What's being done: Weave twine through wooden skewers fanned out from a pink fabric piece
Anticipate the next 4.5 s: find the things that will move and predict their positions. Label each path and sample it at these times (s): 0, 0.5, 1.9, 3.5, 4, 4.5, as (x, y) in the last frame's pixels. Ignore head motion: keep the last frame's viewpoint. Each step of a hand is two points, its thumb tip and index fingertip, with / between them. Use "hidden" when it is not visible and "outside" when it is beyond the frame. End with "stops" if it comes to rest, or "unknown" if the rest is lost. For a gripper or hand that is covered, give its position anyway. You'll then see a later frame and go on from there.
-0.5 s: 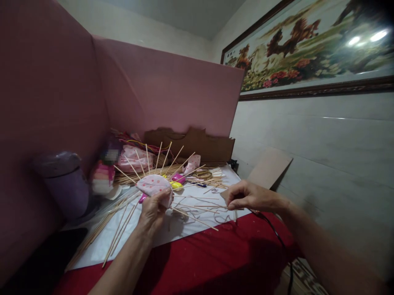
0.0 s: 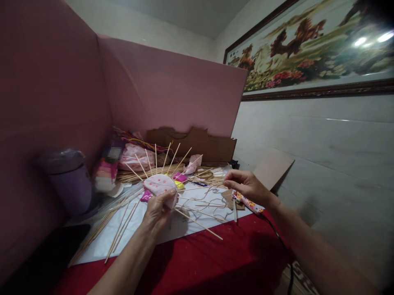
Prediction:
pink dotted fabric piece with fanned wooden skewers: (160, 186) (163, 188) (170, 189) (161, 191) (162, 188) (166, 187)
ball of beige twine with loose strand: (185, 213) (185, 213) (194, 208) (210, 216) (213, 219) (216, 217)
left hand: (175, 192)/(172, 188) (177, 194)/(175, 190) (182, 196)/(180, 192) (178, 192)/(178, 195) (177, 192)/(174, 188) (177, 194)/(174, 188)
right hand: (224, 182)/(226, 186) (218, 174)/(219, 177) (192, 185)/(193, 188) (175, 212)/(175, 212) (175, 210)/(176, 212) (183, 204)/(184, 206)

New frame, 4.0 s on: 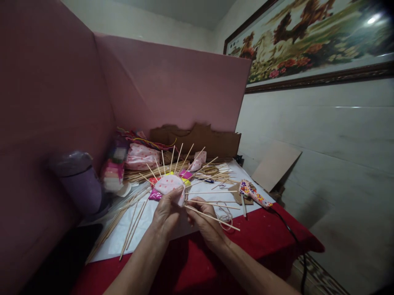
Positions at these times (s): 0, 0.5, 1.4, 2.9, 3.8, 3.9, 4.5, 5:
pink dotted fabric piece with fanned wooden skewers: (170, 186) (174, 185) (183, 187) (182, 187) (187, 191) (187, 191) (192, 194) (188, 192)
ball of beige twine with loose strand: (223, 215) (226, 212) (203, 193) (214, 203) (225, 195) (224, 195) (223, 204) (218, 204)
left hand: (184, 189)/(182, 185) (185, 191)/(182, 185) (195, 202)/(196, 187) (191, 197)/(190, 191) (197, 201)/(195, 193) (196, 201)/(195, 194) (198, 209)/(200, 199) (196, 206)/(198, 197)
right hand: (185, 207)/(186, 209) (192, 201)/(193, 203) (206, 202)/(202, 201) (235, 177)/(236, 180) (252, 164)/(252, 165) (252, 163)/(252, 162) (216, 175)/(217, 175) (213, 170)/(212, 173)

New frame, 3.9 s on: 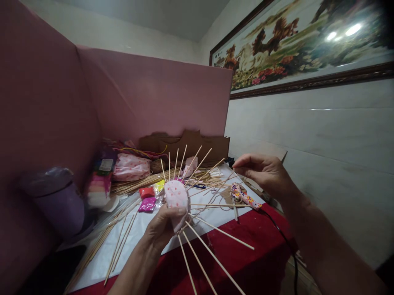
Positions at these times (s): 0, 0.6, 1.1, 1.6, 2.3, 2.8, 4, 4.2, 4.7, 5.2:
pink dotted fabric piece with fanned wooden skewers: (177, 201) (181, 204) (177, 202) (180, 202) (183, 206) (184, 207) (189, 212) (190, 212) (190, 214) (189, 217)
ball of beige twine with loose strand: (211, 202) (213, 211) (209, 211) (209, 197) (209, 195) (208, 208) (212, 186) (214, 185) (212, 192) (208, 203)
left hand: (186, 211)/(185, 203) (187, 219)/(190, 208) (185, 216)/(188, 206) (187, 215)/(189, 206) (189, 221)/(191, 213) (188, 227)/(194, 214) (193, 231)/(197, 221) (193, 234)/(199, 222) (193, 240)/(201, 226) (192, 248)/(200, 233)
right hand: (235, 169)/(236, 168) (205, 182)/(206, 182) (203, 177)/(202, 180) (227, 158)/(236, 168) (224, 156)/(230, 157) (202, 182)/(208, 186) (227, 153)/(235, 158) (223, 152)/(228, 153) (216, 161)/(220, 164) (188, 189)/(193, 190)

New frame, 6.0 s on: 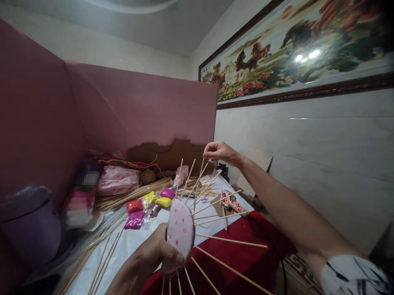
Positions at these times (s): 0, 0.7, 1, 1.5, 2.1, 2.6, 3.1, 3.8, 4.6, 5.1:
pink dotted fabric piece with fanned wooden skewers: (181, 231) (182, 238) (182, 239) (187, 244) (184, 234) (184, 233) (180, 227) (170, 219) (169, 217) (158, 208)
ball of beige twine with loose strand: (198, 188) (195, 201) (195, 209) (196, 202) (198, 192) (205, 192) (200, 206) (190, 228) (188, 227) (183, 230)
left hand: (180, 262)/(185, 250) (181, 279)/(191, 259) (181, 281)/(191, 256) (181, 282)/(187, 262) (181, 267)/(184, 257) (180, 267)/(185, 256) (186, 254)/(192, 235) (181, 237)/(182, 224) (183, 233)/(183, 221) (172, 215)/(167, 207)
right hand: (203, 156)/(207, 156) (183, 181)/(189, 184) (173, 199)/(179, 200) (178, 187)/(184, 186) (196, 166)/(191, 162) (202, 166)/(200, 169) unknown

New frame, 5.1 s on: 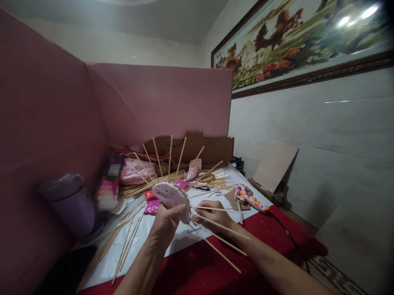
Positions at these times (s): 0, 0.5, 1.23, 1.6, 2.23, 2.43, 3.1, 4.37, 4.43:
pink dotted fabric piece with fanned wooden skewers: (172, 197) (156, 180) (163, 188) (152, 194) (158, 195) (159, 195) (158, 197) (161, 198) (163, 197)
ball of beige twine with loose strand: (196, 219) (196, 217) (190, 219) (190, 213) (194, 211) (195, 211) (194, 211) (203, 206) (203, 206)
left hand: (185, 204)/(180, 197) (173, 180)/(168, 178) (178, 186)/(174, 182) (168, 190)/(160, 187) (173, 194)/(163, 190) (174, 194)/(164, 190) (174, 195)/(164, 190) (173, 195)/(171, 191) (171, 194)/(169, 190)
right hand: (196, 211)/(196, 214) (201, 220)/(195, 208) (183, 182)/(185, 181) (187, 193)/(190, 199) (198, 162)/(202, 173) (198, 163)/(202, 172) (200, 162)/(201, 170) unknown

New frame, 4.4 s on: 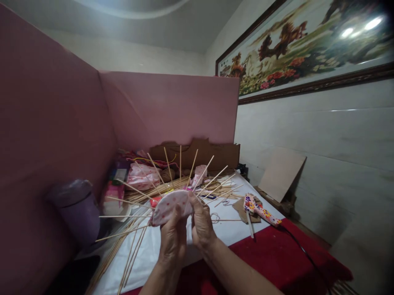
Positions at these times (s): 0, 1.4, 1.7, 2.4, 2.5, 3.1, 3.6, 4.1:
pink dotted fabric piece with fanned wooden skewers: (172, 206) (203, 194) (205, 193) (208, 195) (207, 196) (207, 197) (205, 202) (204, 204)
ball of beige twine with loose strand: (215, 218) (204, 226) (206, 224) (207, 224) (206, 225) (205, 225) (205, 227) (205, 229)
left hand: (180, 203)/(178, 198) (192, 215)/(195, 215) (179, 217)/(179, 200) (194, 215)/(197, 218) (196, 215)/(198, 217) (196, 213)/(195, 216) (197, 218)/(193, 225) (194, 212)/(193, 222)
right hand: (192, 194)/(187, 192) (212, 181)/(209, 181) (214, 180)/(213, 180) (216, 181)/(215, 182) (216, 181)/(215, 182) (213, 182)/(210, 182) (210, 184)/(208, 185) (209, 186)/(207, 185)

